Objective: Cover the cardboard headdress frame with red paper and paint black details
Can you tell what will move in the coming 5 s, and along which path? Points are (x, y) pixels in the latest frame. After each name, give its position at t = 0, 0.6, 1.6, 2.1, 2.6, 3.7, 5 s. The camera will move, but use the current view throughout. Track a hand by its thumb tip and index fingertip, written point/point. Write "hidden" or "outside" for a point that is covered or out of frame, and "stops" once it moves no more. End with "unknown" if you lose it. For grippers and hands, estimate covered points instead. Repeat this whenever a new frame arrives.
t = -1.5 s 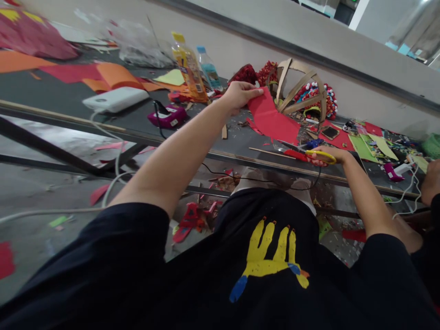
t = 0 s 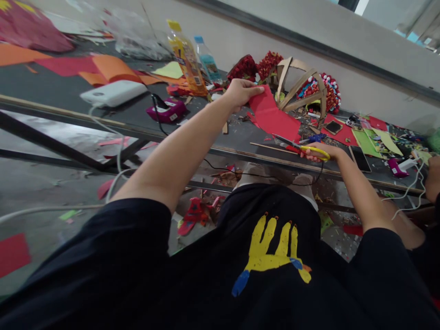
cardboard headdress frame with red paper: (283, 108) (282, 111) (268, 102) (264, 97) (254, 120) stops
yellow and red handled scissors: (304, 149) (303, 151) (307, 149) (310, 144) (325, 145) stops
left hand: (263, 90)/(260, 92) (262, 92)/(261, 95) (250, 88)/(245, 90) (240, 91)/(239, 95) (234, 112)/(228, 110) (273, 140)/(269, 132) (274, 137)/(274, 138)
right hand: (299, 154)/(303, 157) (298, 157)/(301, 158) (304, 156)/(308, 156) (303, 145)/(311, 148) (324, 148)/(329, 145) (328, 147)/(331, 146) (328, 147)/(330, 147)

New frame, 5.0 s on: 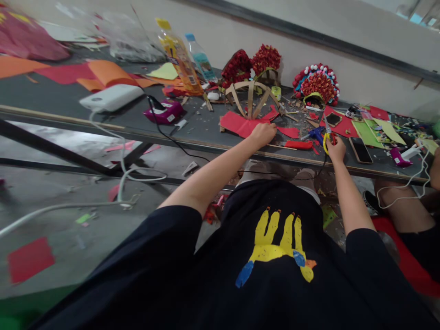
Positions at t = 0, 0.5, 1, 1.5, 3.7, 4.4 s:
cardboard headdress frame with red paper: (249, 116) (249, 116) (249, 117) (250, 115) (243, 78) (259, 111)
left hand: (272, 132)/(273, 134) (274, 128)/(275, 128) (222, 118)/(225, 115) (249, 139)/(245, 120) (232, 97)/(228, 90) (253, 132)/(250, 127)

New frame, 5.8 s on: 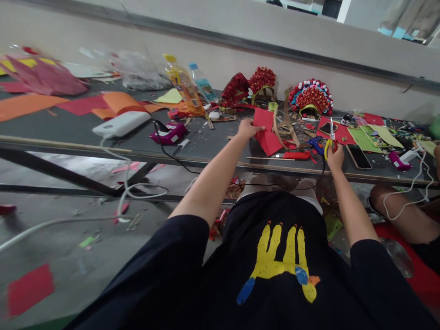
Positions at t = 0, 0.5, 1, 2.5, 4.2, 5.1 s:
cardboard headdress frame with red paper: hidden (256, 96) (252, 90) (259, 104) (244, 106) (253, 100)
yellow and red handled scissors: (331, 143) (312, 148) (289, 149) (291, 154) (300, 144) (334, 156)
right hand: (330, 145)/(333, 144) (304, 148)/(309, 148) (279, 152)/(281, 149) (282, 156)/(288, 154) (292, 143)/(294, 147) (333, 157)/(339, 156)

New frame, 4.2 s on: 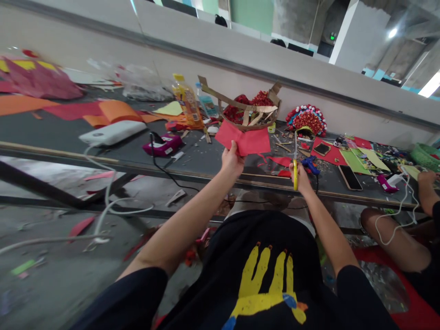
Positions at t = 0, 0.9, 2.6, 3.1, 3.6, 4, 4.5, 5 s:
cardboard headdress frame with red paper: (244, 126) (254, 122) (248, 147) (247, 146) (248, 146) (247, 146) (240, 143) (233, 144)
yellow and red handled scissors: (296, 165) (327, 176) (330, 178) (330, 178) (330, 178) (328, 178) (328, 175) (286, 177)
left hand: (234, 140)/(234, 141) (234, 149)/(240, 139) (234, 165)/(245, 155) (234, 164)/(244, 154) (234, 164)/(244, 154) (234, 164)/(245, 153) (237, 166)/(251, 157) (240, 167)/(253, 159)
right hand: (287, 163)/(289, 166) (326, 177)/(332, 176) unknown

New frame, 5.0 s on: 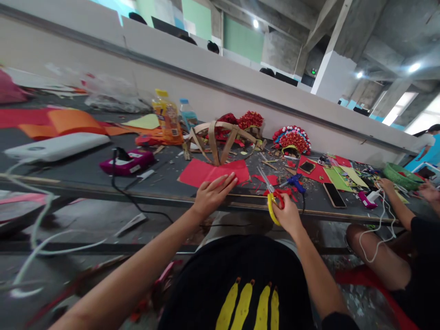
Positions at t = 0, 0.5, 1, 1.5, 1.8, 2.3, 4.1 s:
cardboard headdress frame with red paper: (217, 162) (223, 163) (224, 166) (220, 167) (218, 159) (213, 157) (238, 148)
yellow and red handled scissors: (272, 196) (264, 196) (263, 197) (265, 198) (285, 187) (316, 193) (315, 193)
left hand: (222, 188)/(237, 178) (230, 188)/(243, 179) (230, 190)/(243, 182) (228, 189)/(240, 180) (219, 181)/(229, 173) (205, 159)/(197, 164) (239, 129)/(242, 125)
right hand: (271, 202)/(276, 198) (262, 201)/(267, 199) (261, 201)/(265, 203) (263, 199)/(266, 203) (285, 190)/(286, 190) (318, 194)/(322, 189) (319, 195)/(317, 194)

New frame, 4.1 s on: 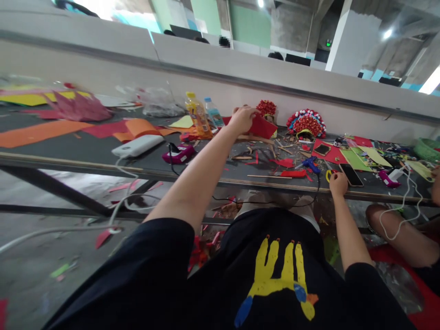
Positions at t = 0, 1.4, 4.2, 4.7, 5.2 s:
cardboard headdress frame with red paper: (254, 134) (243, 135) hidden (264, 139) (277, 134)
left hand: (254, 117)/(256, 113) (282, 202)/(285, 203) unknown
right hand: (335, 176)/(333, 175) (265, 238)/(258, 232) (285, 170)/(283, 168) (275, 168)/(277, 170) (288, 164)/(287, 170)

